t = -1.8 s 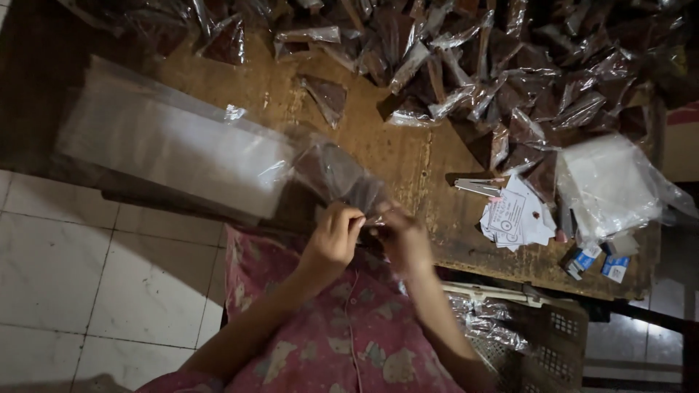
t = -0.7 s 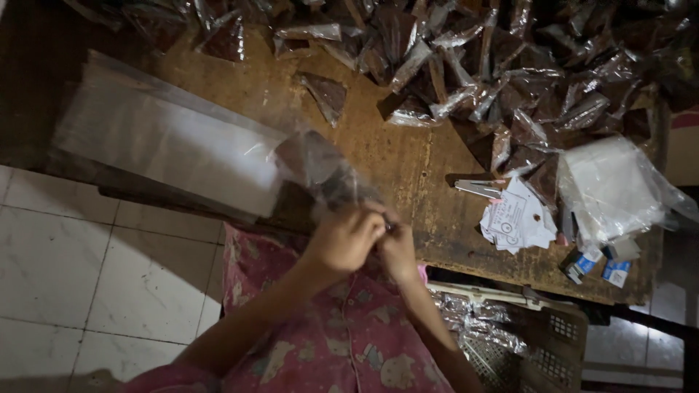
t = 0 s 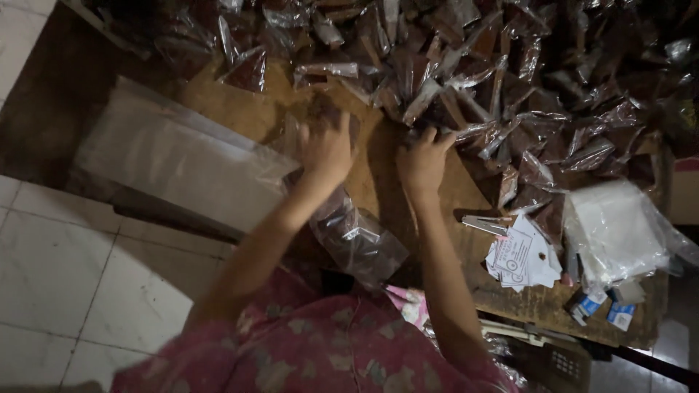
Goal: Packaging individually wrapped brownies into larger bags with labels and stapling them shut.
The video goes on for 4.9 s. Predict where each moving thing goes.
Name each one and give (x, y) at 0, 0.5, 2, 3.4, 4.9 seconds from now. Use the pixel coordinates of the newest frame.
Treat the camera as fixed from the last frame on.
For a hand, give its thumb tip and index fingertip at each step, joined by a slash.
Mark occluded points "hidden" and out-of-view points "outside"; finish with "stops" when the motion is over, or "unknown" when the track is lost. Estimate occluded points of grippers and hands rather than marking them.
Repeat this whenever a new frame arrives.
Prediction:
long clear plastic bag: (333, 213) (333, 213) (334, 181) (334, 184) (348, 197)
white printed paper label: (514, 259) (514, 259) (519, 261) (409, 269) (352, 208)
wrapped triangular brownie: (328, 115) (362, 192) hidden hidden hidden
wrapped triangular brownie: (421, 136) (406, 193) hidden hidden hidden
left hand: (360, 149)/(348, 121) (347, 169)/(351, 171) (338, 231)/(340, 241) (378, 262)/(374, 260) (373, 161)/(365, 142)
right hand: (404, 149)/(429, 133) (417, 172)/(411, 162) (495, 250)/(512, 249) (421, 278)/(425, 274) (428, 156)/(429, 152)

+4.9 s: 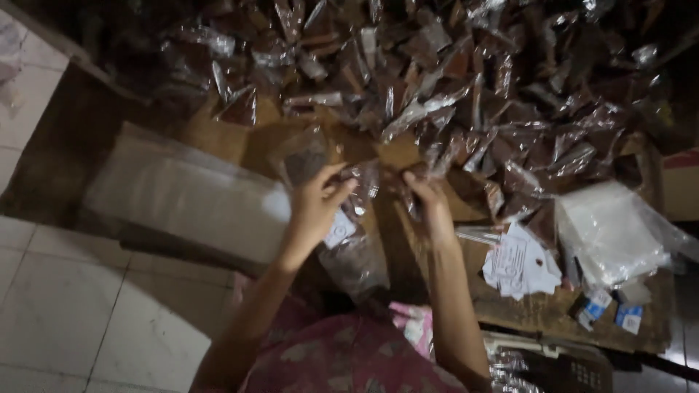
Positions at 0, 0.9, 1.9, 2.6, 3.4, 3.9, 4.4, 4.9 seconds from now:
long clear plastic bag: (333, 218) (329, 210) (401, 281) (433, 298) (420, 282) (404, 290) (415, 310) (405, 290)
white printed paper label: (339, 228) (334, 220) (378, 296) hidden hidden hidden hidden hidden
wrapped triangular brownie: (362, 183) (366, 249) hidden hidden hidden hidden hidden hidden
wrapped triangular brownie: (413, 194) (382, 266) hidden hidden hidden hidden hidden hidden
left hand: (353, 183)/(346, 165) (380, 286)/(379, 282) (423, 288)/(429, 249) (433, 338)/(439, 266) (408, 271)/(405, 265) (427, 303)/(402, 291) (432, 293)/(423, 285) (408, 286)/(406, 278)
right hand: (406, 173)/(409, 169) (381, 263)/(378, 269) (639, 275)/(549, 267) (469, 299)/(472, 305) (490, 278)/(501, 287) (427, 279)/(467, 266) (413, 299)/(420, 295) (470, 244)/(471, 232)

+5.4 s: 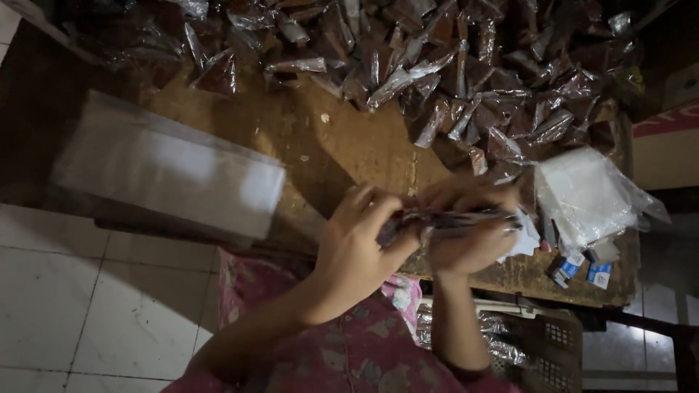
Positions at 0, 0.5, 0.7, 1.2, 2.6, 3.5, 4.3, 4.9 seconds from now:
long clear plastic bag: (402, 227) (395, 219) (414, 208) (425, 295) (483, 342) hidden hidden hidden
long clear plastic bag: hidden hidden hidden hidden hidden (227, 188) (247, 182) (310, 211)
small metal and pink stapler: (459, 222) (480, 225) (473, 188) (403, 187) (403, 187) (448, 214) (454, 223) (454, 223)
left hand: (415, 225)/(407, 216) (441, 279)/(444, 230) (419, 233)/(400, 182) (426, 319)/(465, 333) (269, 202)/(253, 198) (332, 204)/(312, 209) (345, 210)/(328, 211) (373, 188)/(387, 164)
right hand: (515, 228)/(470, 213) (567, 236)/(505, 222) (491, 173)/(470, 171) (453, 316)/(443, 276) (487, 341)/(478, 337) (435, 193)/(442, 190) (413, 92)/(440, 80) (398, 181)/(411, 149)

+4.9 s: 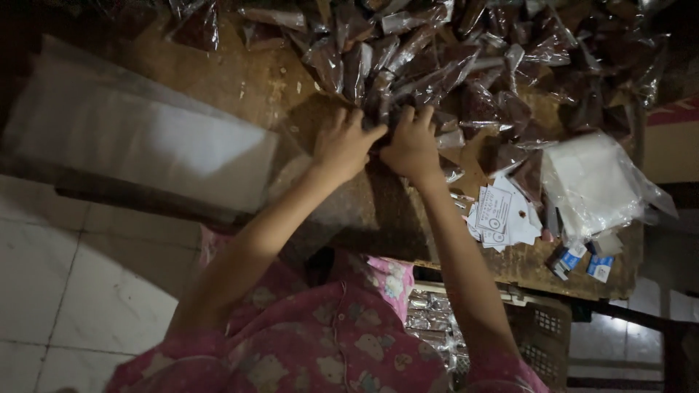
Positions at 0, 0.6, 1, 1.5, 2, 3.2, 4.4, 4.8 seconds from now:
long clear plastic bag: (295, 180) (293, 182) (305, 184) (309, 177) (315, 180) (290, 174) (291, 142) (295, 146)
wrapped triangular brownie: (366, 126) (342, 216) (331, 208) (307, 183) hidden hidden hidden hidden
wrapped triangular brownie: (399, 122) (394, 181) (375, 197) (337, 215) hidden hidden hidden hidden
wrapped triangular brownie: hidden (377, 120) (377, 120) (377, 120) (375, 126) (339, 212) hidden hidden
wrapped triangular brownie: hidden (435, 171) (435, 171) (435, 171) (435, 171) (371, 224) hidden hidden
wrapped triangular brownie: hidden hidden hidden hidden hidden (436, 160) (441, 166) (423, 122)
left hand: (365, 158)/(382, 131) (353, 235)/(343, 219) (332, 219)/(310, 203) (316, 228)/(317, 226) (386, 153)/(369, 133) (368, 254)/(356, 194) (304, 188)/(319, 133) (328, 198)/(339, 157)
right hand: (392, 151)/(408, 117) (379, 190)/(422, 158) (356, 211)/(399, 171) (347, 217)/(347, 208) (396, 178)/(431, 163) (349, 222)/(367, 199) (422, 181)/(436, 157) (401, 148)/(421, 104)

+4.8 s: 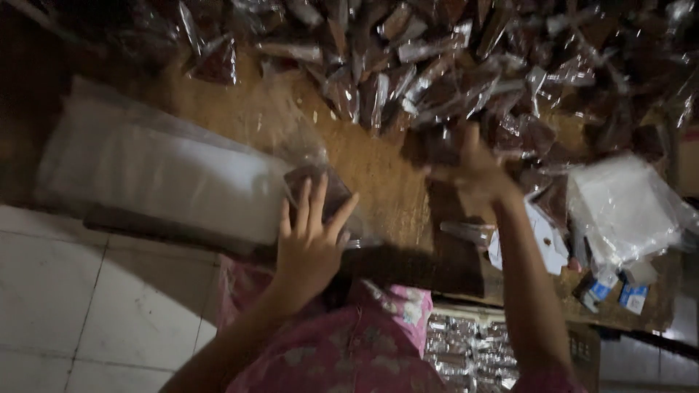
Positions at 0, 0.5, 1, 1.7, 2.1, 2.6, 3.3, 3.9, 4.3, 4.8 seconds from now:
long clear plastic bag: (311, 175) (318, 172) (307, 183) (307, 184) (299, 186) (299, 186) (296, 171) (297, 177) (295, 166) (307, 152)
wrapped triangular brownie: (442, 147) (409, 216) (356, 220) hidden hidden hidden hidden hidden hidden hidden
wrapped triangular brownie: hidden hidden hidden (342, 92) (378, 86) (349, 161) (339, 225) (320, 215) hidden hidden
wrapped triangular brownie: hidden hidden hidden hidden (423, 155) (400, 186) (388, 255) (371, 244) (336, 223) hidden
left hand: (345, 229)/(356, 188) (339, 238)/(339, 228) (359, 250)/(358, 248) (336, 221)/(332, 191) (405, 128)/(393, 111) (350, 179)/(334, 151) (345, 246)/(340, 214) (375, 285)/(361, 229) (342, 243)/(332, 215) (342, 235)/(327, 226)
right hand: (420, 176)/(440, 130) (384, 241)/(410, 202) (359, 237)/(361, 218) (395, 208)/(393, 202) (418, 186)/(429, 166) (395, 185)/(403, 179) (383, 279)/(395, 248) (353, 250)/(366, 221) (354, 240)/(359, 222) (379, 235)/(387, 232)

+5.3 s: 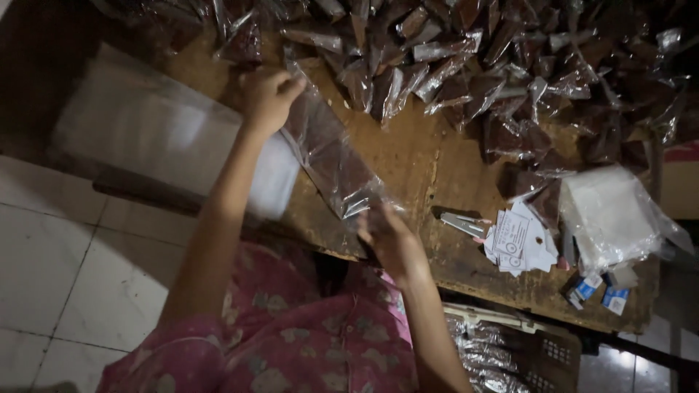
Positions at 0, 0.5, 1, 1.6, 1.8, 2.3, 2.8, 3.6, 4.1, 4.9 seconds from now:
long clear plastic bag: (328, 147) (342, 163) (351, 180) (325, 162) (319, 154) (319, 153) (330, 172) (340, 172) (333, 174) (319, 149)
white printed paper label: (510, 240) (510, 240) (510, 240) (504, 236) (506, 230) (399, 236) (371, 209) (361, 183) (350, 186) (331, 161)
left hand: (304, 74)/(287, 100) (306, 100)/(290, 110) (373, 168)/(336, 131) (377, 199)/(373, 161) (369, 194)/(364, 157) (374, 236)/(372, 237) (398, 266)/(394, 263) (347, 183)/(334, 158) (356, 196)/(338, 147) (459, 101)/(475, 73)
right hand: (391, 200)/(378, 199) (398, 203)/(389, 214) (375, 227)/(370, 208) (493, 241)/(523, 244) (507, 242)/(525, 244) (406, 252)/(412, 246) (382, 228)/(383, 227) (365, 196)/(374, 211) (420, 276)/(417, 255) (487, 135)/(519, 108)

